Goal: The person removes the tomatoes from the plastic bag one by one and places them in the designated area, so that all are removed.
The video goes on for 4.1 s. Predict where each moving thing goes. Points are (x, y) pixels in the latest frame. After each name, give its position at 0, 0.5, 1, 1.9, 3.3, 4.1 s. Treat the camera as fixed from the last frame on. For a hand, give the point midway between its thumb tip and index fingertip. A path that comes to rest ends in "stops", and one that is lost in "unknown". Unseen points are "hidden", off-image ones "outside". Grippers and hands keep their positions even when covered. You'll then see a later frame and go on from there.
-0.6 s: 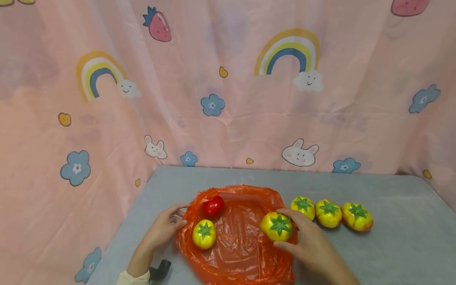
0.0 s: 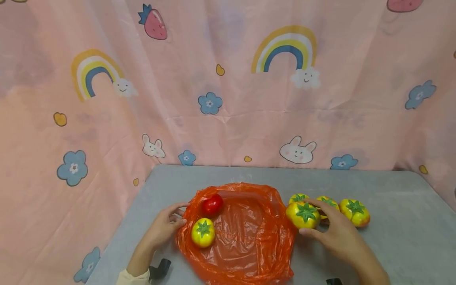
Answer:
yellow-red tomato with green top: (303, 215) (311, 217) (307, 222) (308, 226) (311, 229) (312, 231)
right hand: (307, 214) (314, 215) (310, 220) (310, 224) (317, 228) (318, 229)

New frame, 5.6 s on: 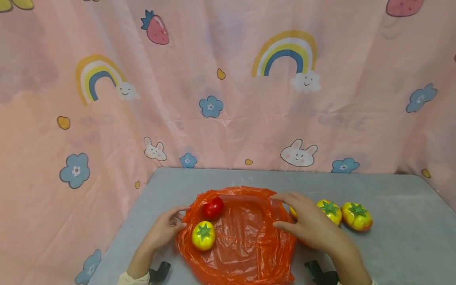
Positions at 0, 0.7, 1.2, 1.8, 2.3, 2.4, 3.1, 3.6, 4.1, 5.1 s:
yellow-red tomato with green top: (204, 236) (204, 236) (204, 236) (203, 235) (203, 239) (203, 239) (205, 240) (209, 237) (218, 234) (236, 242)
right hand: (276, 210) (234, 218) (220, 224) (211, 232) (212, 236) (211, 237) (209, 240) (212, 236) (220, 234) (236, 239)

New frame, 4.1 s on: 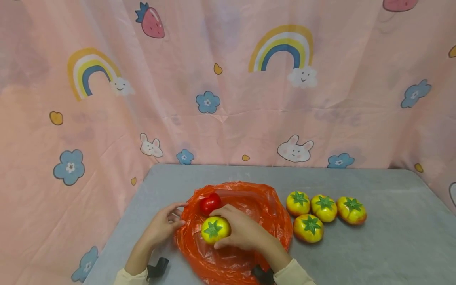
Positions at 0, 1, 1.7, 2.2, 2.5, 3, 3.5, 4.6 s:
yellow-red tomato with green top: (216, 230) (233, 237) (252, 235) (259, 234) (266, 235) (275, 234) (284, 232) (333, 219)
right hand: (217, 230) (233, 235) (252, 231) (259, 231) (266, 232) (276, 229) (285, 227) (336, 213)

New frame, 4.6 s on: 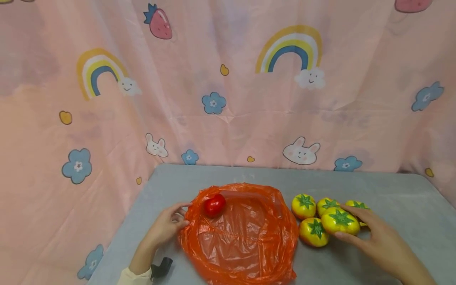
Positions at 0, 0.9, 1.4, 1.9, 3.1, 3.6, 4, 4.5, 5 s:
yellow-red tomato with green top: (340, 222) (350, 235) stops
right hand: (343, 216) (351, 232) (348, 235) (351, 235) (354, 236) (355, 235) (339, 219) (249, 215) (227, 210)

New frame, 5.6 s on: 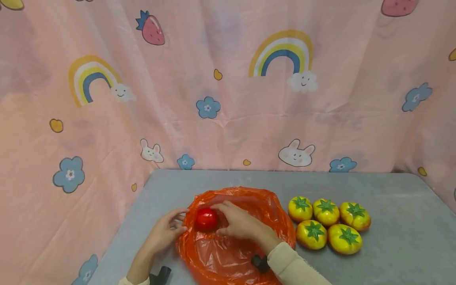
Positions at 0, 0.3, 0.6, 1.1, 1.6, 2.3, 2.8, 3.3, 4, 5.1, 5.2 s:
yellow-red tomato with green top: (207, 219) (207, 223) (206, 224) (207, 225) (210, 227) (205, 230) (209, 235) (210, 238) (223, 232) (261, 235) (266, 236)
orange plastic bag: (236, 236) (236, 236) (236, 236) (236, 236) (235, 237) (236, 238) (236, 238) (236, 238) (235, 239) (224, 237) (224, 237)
left hand: (195, 218) (195, 219) (196, 219) (195, 219) (195, 219) (196, 219) (196, 219) (196, 219) (194, 219) (184, 216) (184, 216)
right hand: (219, 221) (217, 224) (213, 225) (215, 227) (219, 218) (211, 229) (211, 236) (215, 238) (227, 231) (264, 234) (268, 234)

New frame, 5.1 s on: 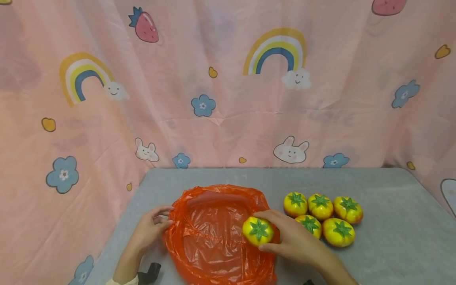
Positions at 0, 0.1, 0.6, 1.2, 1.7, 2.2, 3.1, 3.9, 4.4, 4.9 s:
yellow-red tomato with green top: (258, 231) (262, 232) (285, 233) (292, 237) (298, 237) (314, 228) (350, 218) (379, 225) (373, 232) (371, 234)
right hand: (260, 229) (264, 230) (286, 230) (293, 236) (299, 236) (316, 225) (354, 214) (380, 220) (375, 230) (372, 232)

